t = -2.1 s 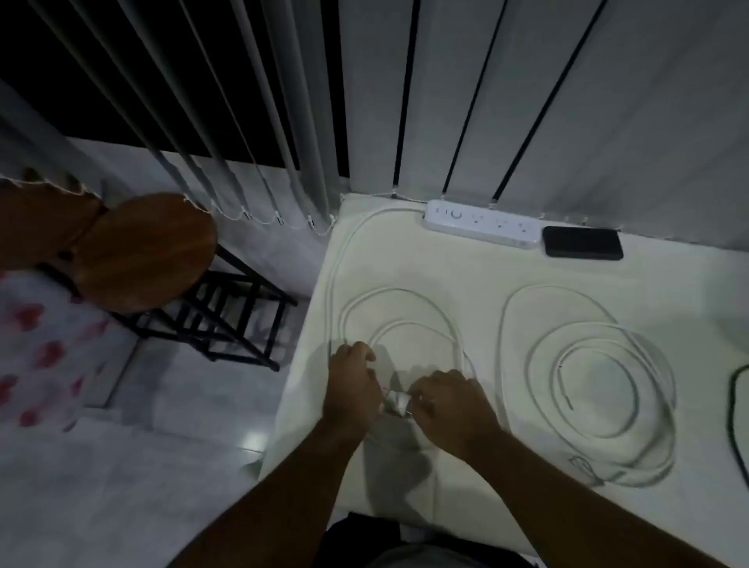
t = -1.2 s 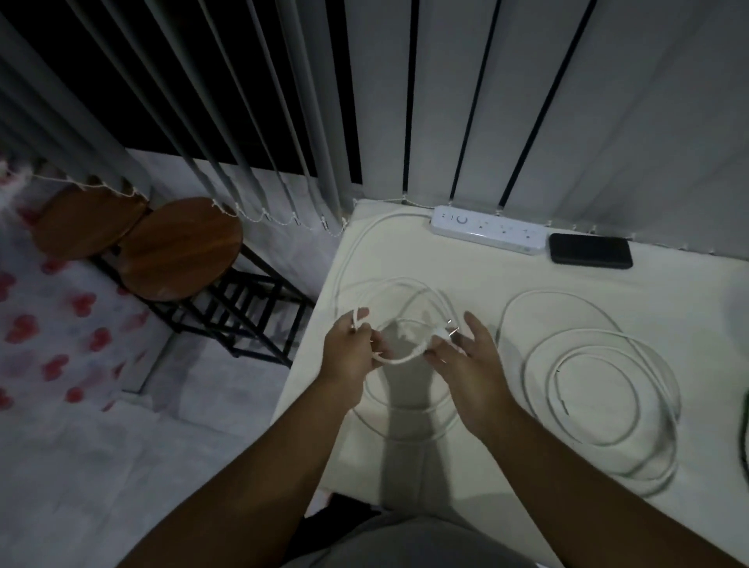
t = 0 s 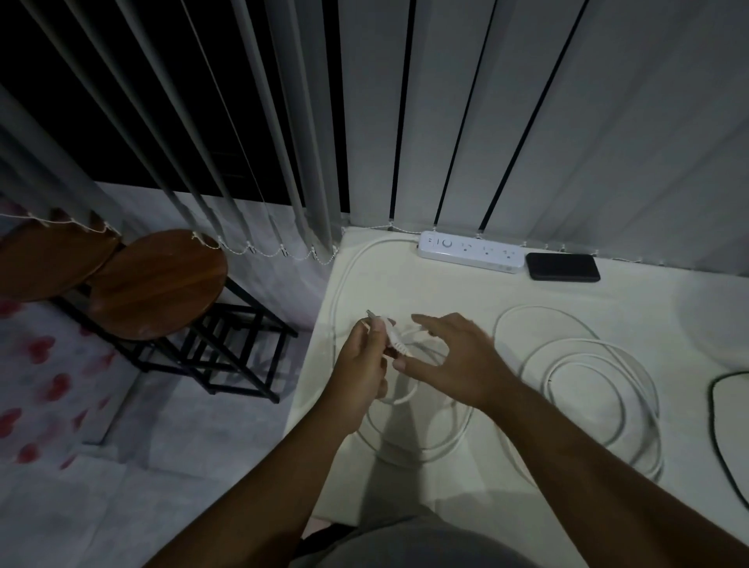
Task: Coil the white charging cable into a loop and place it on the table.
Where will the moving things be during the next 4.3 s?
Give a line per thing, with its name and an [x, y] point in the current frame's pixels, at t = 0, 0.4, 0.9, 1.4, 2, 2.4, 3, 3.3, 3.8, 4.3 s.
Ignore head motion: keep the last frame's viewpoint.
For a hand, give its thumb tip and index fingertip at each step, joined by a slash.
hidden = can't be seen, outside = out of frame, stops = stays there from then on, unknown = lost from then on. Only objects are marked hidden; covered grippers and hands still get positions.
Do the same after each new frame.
white power strip cable with plug: [404, 381] [407, 381] [415, 374] [420, 383] [421, 382] [423, 379] [417, 376] [425, 382] [420, 383] [424, 396]
left hand: [376, 318]/[394, 328] [382, 336]/[348, 313] [402, 338]/[408, 352] [402, 328]/[417, 350] [403, 327]/[417, 353] [401, 336]/[418, 348] [389, 345]/[410, 367] [413, 367]/[413, 341] [385, 330]/[399, 346] [418, 357]/[423, 374]
right hand: [399, 358]/[413, 310] [427, 353]/[413, 336] [431, 345]/[429, 335] [439, 339]/[423, 329] [438, 340]/[423, 333] [447, 344]/[429, 334] [438, 359]/[455, 338] [440, 361]/[425, 334] [436, 366]/[422, 350] [453, 373]/[442, 352]

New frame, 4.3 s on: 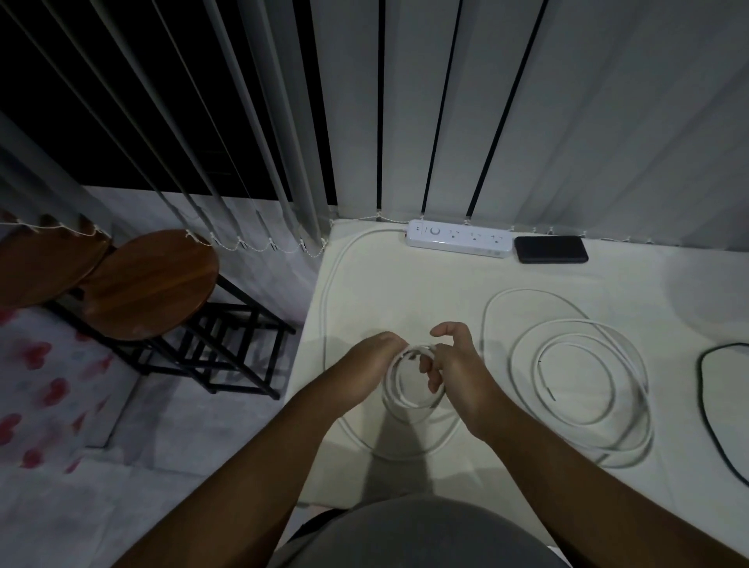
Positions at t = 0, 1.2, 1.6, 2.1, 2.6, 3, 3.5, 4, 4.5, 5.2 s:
white power strip cable with plug: [412, 379] [405, 369] [405, 346] [407, 351] [412, 356] [413, 349] [414, 360] [414, 376] [424, 384] [411, 354]
left hand: [404, 341]/[410, 358] [394, 347]/[390, 356] [390, 322]/[384, 333] [389, 334]/[392, 332] [402, 335]/[418, 338] [401, 344]/[401, 345] [397, 371]/[409, 371] [404, 317]/[413, 345] [374, 345]/[376, 339] [390, 348]/[398, 350]
right hand: [440, 356]/[428, 336] [419, 350]/[419, 292] [415, 329]/[415, 315] [420, 334]/[410, 310] [435, 320]/[415, 317] [429, 334]/[415, 349] [436, 351]/[423, 321] [430, 369]/[428, 342] [445, 350]/[428, 354] [416, 349]/[405, 350]

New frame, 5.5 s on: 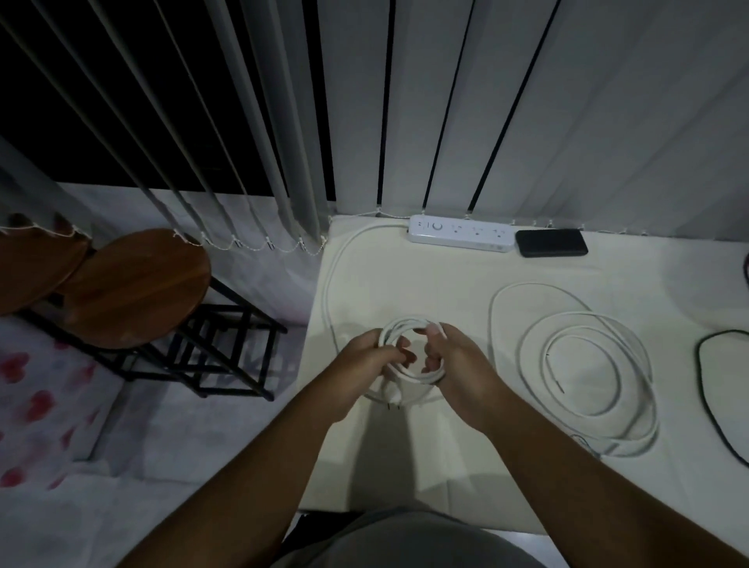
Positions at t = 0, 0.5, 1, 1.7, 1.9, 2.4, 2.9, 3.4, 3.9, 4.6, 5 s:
white power strip cable with plug: [412, 351] [409, 351] [404, 346] [400, 339] [402, 338] [405, 329] [398, 312] [396, 299] [394, 278] [391, 256] [388, 261]
left hand: [403, 357]/[408, 351] [389, 359]/[396, 357] [383, 349]/[388, 348] [387, 312]/[396, 311] [385, 322]/[394, 327] [392, 333]/[395, 329] [398, 279]/[394, 276] [369, 273]/[389, 281] [386, 263]/[385, 268] [378, 231]/[390, 248] [373, 249]/[383, 259]
right hand: [430, 329]/[414, 335] [424, 332]/[412, 325] [411, 331]/[404, 326] [415, 312]/[422, 298] [423, 320]/[446, 338] [414, 330]/[418, 320] [412, 306]/[399, 272] [407, 280]/[399, 273] [398, 249]/[392, 242] [407, 235]/[396, 226] [397, 257]/[393, 240]

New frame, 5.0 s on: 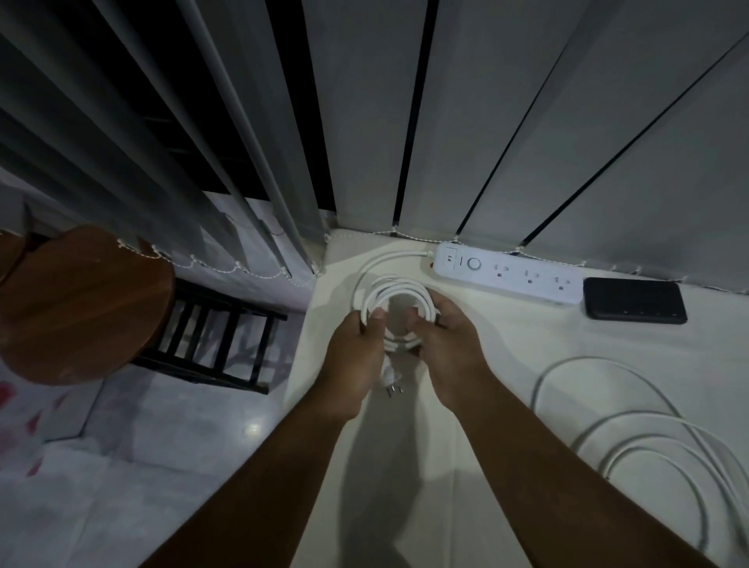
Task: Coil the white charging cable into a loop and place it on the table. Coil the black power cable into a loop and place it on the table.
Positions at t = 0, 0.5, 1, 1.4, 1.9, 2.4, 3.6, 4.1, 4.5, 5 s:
white power strip cable with plug: [399, 313] [395, 294] stops
black fan power cable: outside outside outside outside outside outside [632, 438] [646, 441] [657, 450] [669, 467]
left hand: [377, 306]/[391, 317] [373, 316]/[363, 275] [383, 333]/[377, 282] [390, 321]/[378, 276] [464, 413]/[443, 352] outside/[695, 520] outside outside outside outside
right hand: [411, 319]/[408, 291] [405, 296]/[425, 262] [434, 330]/[411, 280] [414, 321]/[420, 272] [508, 428]/[534, 374] outside outside outside outside outside

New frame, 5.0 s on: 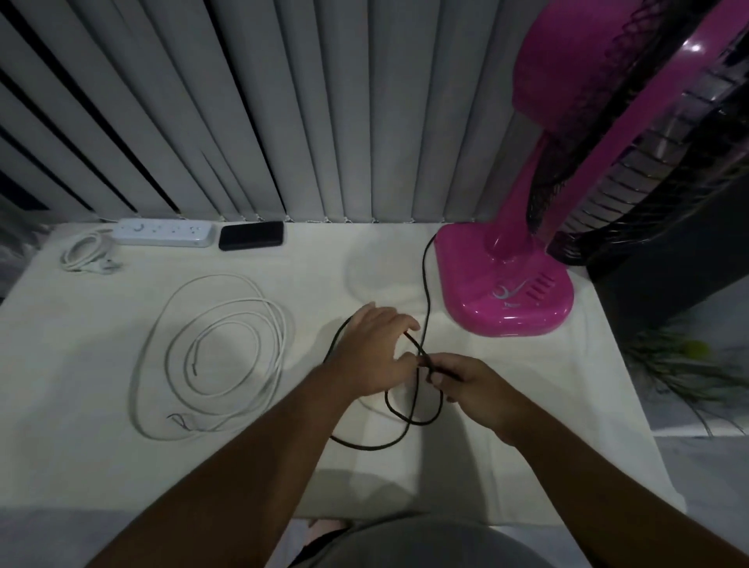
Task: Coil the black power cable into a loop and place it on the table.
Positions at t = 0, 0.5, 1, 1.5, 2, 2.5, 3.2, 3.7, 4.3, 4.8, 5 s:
black fan power cable: [407, 386] [404, 386] [407, 389] [410, 365] [406, 371] [410, 361] [404, 392] [402, 378] [406, 384] [399, 373] [400, 366]
left hand: [414, 354]/[416, 329] [403, 320]/[407, 343] [390, 332]/[401, 357] [379, 324]/[396, 343] [372, 318]/[389, 337] [380, 380]/[394, 352] [368, 357]/[383, 337] [370, 371]/[384, 366] [382, 357]/[388, 337] [367, 359]/[387, 352] [371, 353]/[391, 346]
right hand: [435, 374]/[414, 362] [431, 345]/[423, 346] [427, 340]/[413, 346] [430, 339]/[424, 344] [418, 344]/[406, 348] [412, 357]/[413, 358] [388, 342]/[385, 341] [426, 344]/[418, 345] [414, 345]/[407, 355] [408, 367]/[401, 359] [414, 349]/[400, 351]

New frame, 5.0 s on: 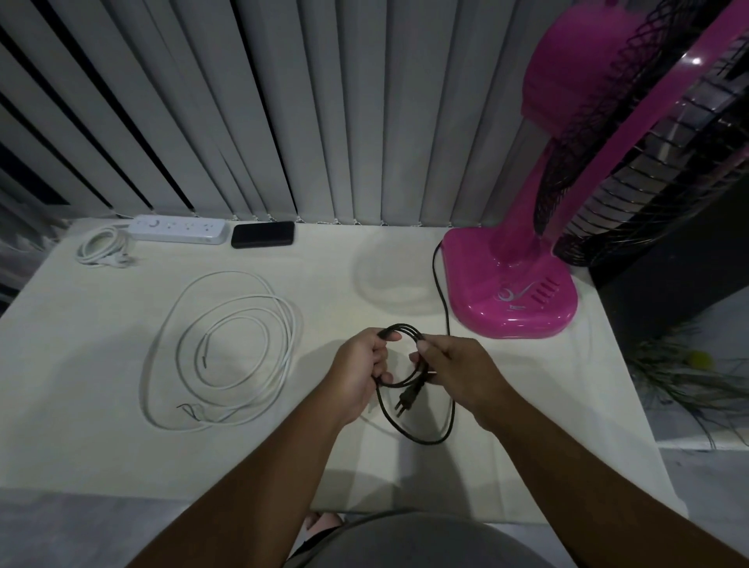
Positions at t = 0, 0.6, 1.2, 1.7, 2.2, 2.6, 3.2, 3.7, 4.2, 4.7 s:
black fan power cable: [403, 369] [410, 356] [402, 377] [409, 380] [404, 365] [413, 373] [425, 364] [446, 351] [430, 340] [420, 337]
left hand: [379, 348]/[399, 342] [368, 371]/[398, 357] [375, 362]/[386, 351] [394, 377]/[410, 364] [373, 365]/[383, 355] [391, 362]/[397, 339] [404, 360]/[421, 354] [425, 352]/[433, 338] [406, 331]/[418, 325] [407, 324]/[422, 314]
right hand: [421, 345]/[408, 346] [428, 348]/[426, 345] [410, 360]/[415, 337] [419, 332]/[411, 339] [443, 334]/[442, 332] [418, 352]/[419, 362] [434, 378]/[439, 359] [455, 350]/[447, 356] [433, 345]/[432, 354] [430, 330]/[420, 335]

